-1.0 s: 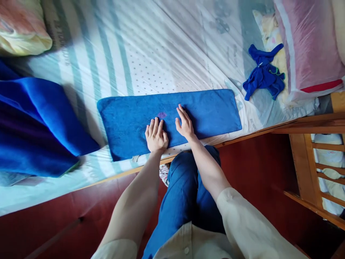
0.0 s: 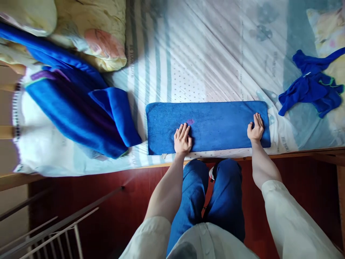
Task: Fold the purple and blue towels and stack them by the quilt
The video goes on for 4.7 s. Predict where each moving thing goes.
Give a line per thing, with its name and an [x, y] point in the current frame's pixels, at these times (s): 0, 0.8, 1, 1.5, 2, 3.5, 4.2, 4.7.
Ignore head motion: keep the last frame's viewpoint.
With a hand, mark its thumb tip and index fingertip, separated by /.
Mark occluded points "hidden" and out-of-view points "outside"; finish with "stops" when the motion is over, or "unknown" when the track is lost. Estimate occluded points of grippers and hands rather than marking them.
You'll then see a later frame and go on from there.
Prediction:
left hand: [189, 136]/[189, 126] [156, 134]/[153, 123] stops

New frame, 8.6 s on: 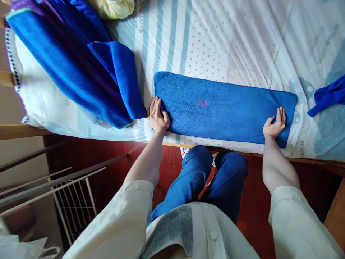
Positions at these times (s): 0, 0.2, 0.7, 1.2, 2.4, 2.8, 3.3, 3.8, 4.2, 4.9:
blue towel with a small pink mark: [223, 110] [223, 110] [223, 110] [223, 110] [211, 110] [207, 112] stops
right hand: [272, 117]/[275, 106] [272, 118]/[276, 107] [272, 118]/[276, 107] [272, 118]/[276, 107] [269, 117]/[273, 107] [269, 117]/[273, 107] [269, 116]/[273, 106] [273, 117]/[275, 108] [255, 110]/[258, 98] [281, 103]/[290, 96]

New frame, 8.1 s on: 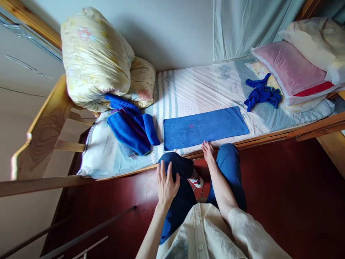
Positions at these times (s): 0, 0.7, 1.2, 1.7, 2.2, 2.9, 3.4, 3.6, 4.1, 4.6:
blue towel with a small pink mark: [205, 127] [205, 127] [205, 126] [206, 124] [202, 126] [186, 126] [183, 127] [182, 127] [179, 144] [183, 122]
left hand: [178, 172]/[172, 161] [205, 123]/[206, 120] [203, 115]/[204, 114] [203, 111]/[203, 110] [195, 102]/[196, 101] unknown
right hand: [207, 142]/[207, 142] [208, 142]/[207, 143] [207, 142]/[206, 143] [208, 142]/[206, 144] [215, 142]/[212, 145] [229, 105]/[234, 103] [229, 105]/[235, 96] [232, 102]/[237, 95] [227, 117]/[233, 110] [205, 98]/[210, 93]

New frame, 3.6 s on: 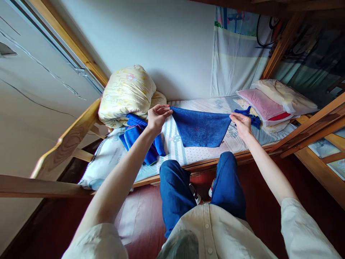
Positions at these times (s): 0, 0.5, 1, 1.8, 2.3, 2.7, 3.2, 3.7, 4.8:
blue towel with a small pink mark: [201, 127] [199, 137] [194, 132] [193, 138] [195, 145] [194, 146] [194, 147] [195, 148] [195, 145]
left hand: [174, 110]/[167, 107] [169, 126]/[165, 123] [172, 119]/[168, 117] [181, 155]/[180, 153] [181, 164]/[180, 162] [182, 150]/[180, 150] [180, 138]/[179, 137] [179, 136]/[179, 135] [193, 152]/[192, 147]
right hand: [227, 115]/[230, 113] [225, 124]/[228, 121] [209, 116]/[212, 114] [208, 150]/[208, 149] [213, 157]/[212, 155] [207, 149]/[207, 148] [204, 138]/[203, 136] [204, 133]/[203, 131] [199, 144]/[197, 140]

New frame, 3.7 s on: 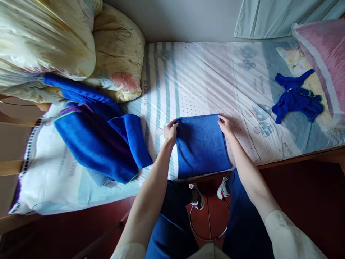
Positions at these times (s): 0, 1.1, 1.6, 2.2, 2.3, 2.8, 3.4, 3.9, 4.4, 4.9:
blue towel with a small pink mark: [202, 145] [203, 143] [203, 143] [203, 142] [203, 142] [203, 145] [202, 143] [202, 144] [202, 152] [201, 150]
left hand: [177, 123]/[177, 118] [200, 155]/[198, 145] [183, 173]/[181, 162] [181, 167]/[179, 166] [181, 166]/[178, 166] [181, 171]/[183, 171] [179, 167]/[178, 168] [178, 164]/[178, 163] [177, 171]/[177, 172] [178, 170]/[177, 172]
right hand: [218, 120]/[216, 115] [210, 144]/[207, 135] [229, 165]/[227, 155] [226, 160]/[226, 160] [226, 159]/[226, 159] [226, 161]/[224, 160] [225, 159]/[226, 158] [224, 154]/[225, 156] [227, 164]/[229, 167] [224, 160]/[224, 162]

